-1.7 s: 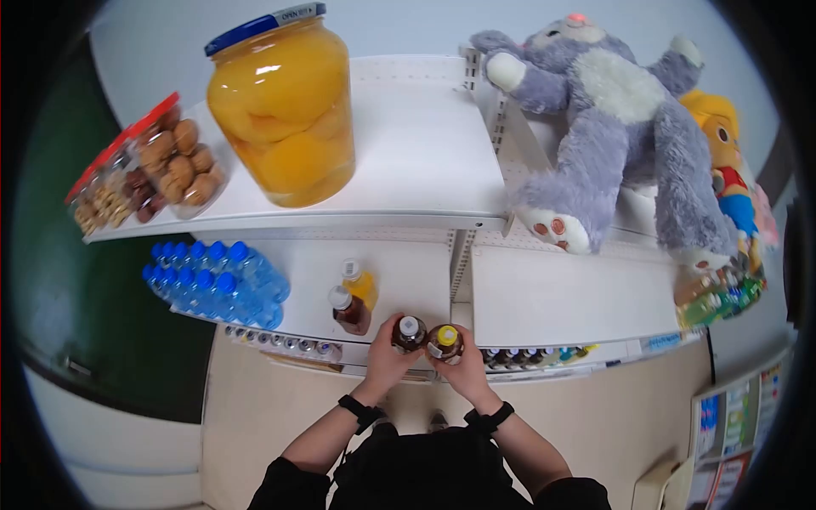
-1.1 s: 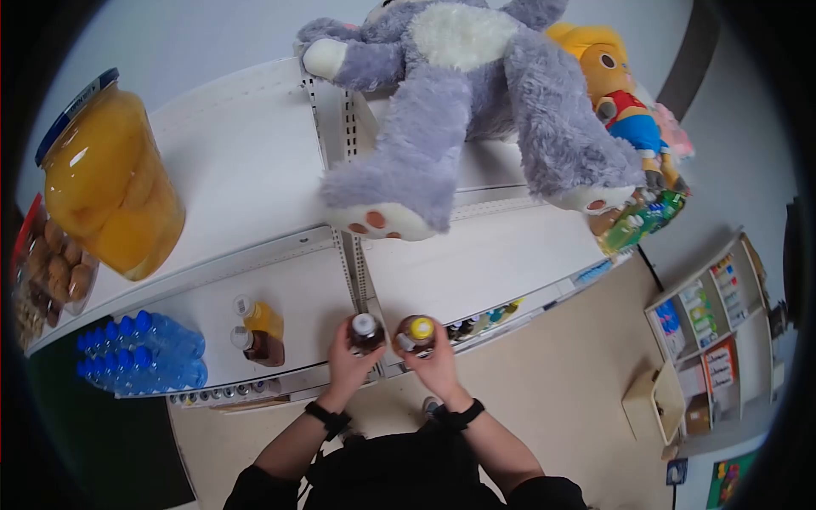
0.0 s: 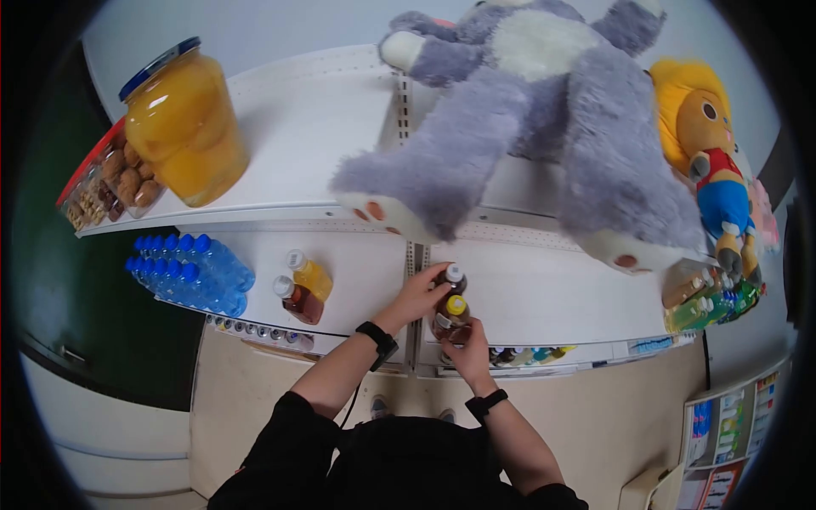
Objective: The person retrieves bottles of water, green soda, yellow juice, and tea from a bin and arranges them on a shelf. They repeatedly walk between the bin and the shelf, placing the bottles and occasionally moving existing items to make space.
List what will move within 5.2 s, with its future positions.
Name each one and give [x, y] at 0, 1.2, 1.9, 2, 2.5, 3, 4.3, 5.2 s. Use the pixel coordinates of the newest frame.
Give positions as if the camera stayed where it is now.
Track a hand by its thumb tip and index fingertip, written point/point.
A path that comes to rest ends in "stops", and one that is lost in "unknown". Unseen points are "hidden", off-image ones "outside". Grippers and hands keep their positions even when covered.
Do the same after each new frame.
yellow juice bottle: [311, 277] [307, 266] [521, 276] [505, 295] [486, 283] hidden [478, 282] [478, 282]
reddish tea bottle with white cap: [300, 301] [302, 308] [384, 309] [389, 314] [386, 314] [524, 283] [509, 285] [509, 282]
left hand: [447, 288]/[450, 265] [318, 318]/[298, 302] [403, 322]/[378, 298] [407, 327]/[382, 306] [402, 331]/[379, 304] [515, 313]/[527, 251] [442, 299]/[439, 272] [444, 294]/[442, 268]
right hand: [442, 344]/[462, 320] [308, 284]/[317, 255] [522, 289]/[528, 261] [507, 309]/[513, 279] [491, 299]/[494, 267] [509, 302]/[526, 255] [511, 287]/[522, 263] [520, 280]/[516, 255]

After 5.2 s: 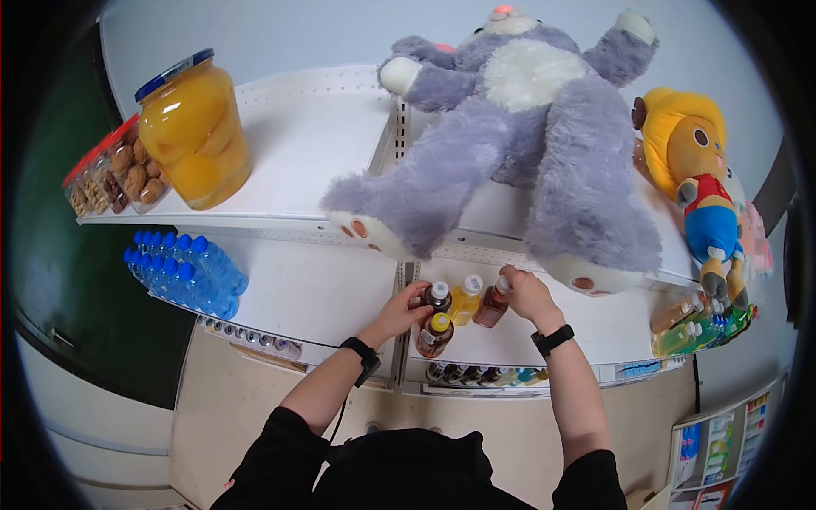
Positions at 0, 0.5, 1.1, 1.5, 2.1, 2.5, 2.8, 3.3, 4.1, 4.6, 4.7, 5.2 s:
yellow juice bottle: [464, 301] [464, 301] [464, 301] [464, 301] [464, 301] [470, 287] [464, 289] [464, 284] [464, 284] [464, 284] [464, 284] hidden
reddish tea bottle with white cap: [493, 302] [463, 272] [453, 272] [437, 276] [436, 278] [436, 278] [436, 278] [436, 278] [436, 278] [436, 278] [436, 278] hidden
left hand: [430, 311]/[430, 286] [430, 310]/[428, 286] [430, 311]/[428, 286] [430, 310]/[427, 289] [420, 275]/[430, 273] [424, 281]/[429, 277] [423, 286]/[435, 285] [414, 305]/[427, 295] [440, 402]/[433, 380] outside outside [630, 500]/[630, 495]
right hand: [505, 301]/[503, 276] [475, 270]/[477, 259] [460, 270]/[457, 249] [441, 270]/[448, 263] [458, 326]/[466, 291] [462, 302]/[476, 276] [458, 301]/[470, 279] [459, 323]/[446, 311] [544, 420]/[547, 411] outside outside outside

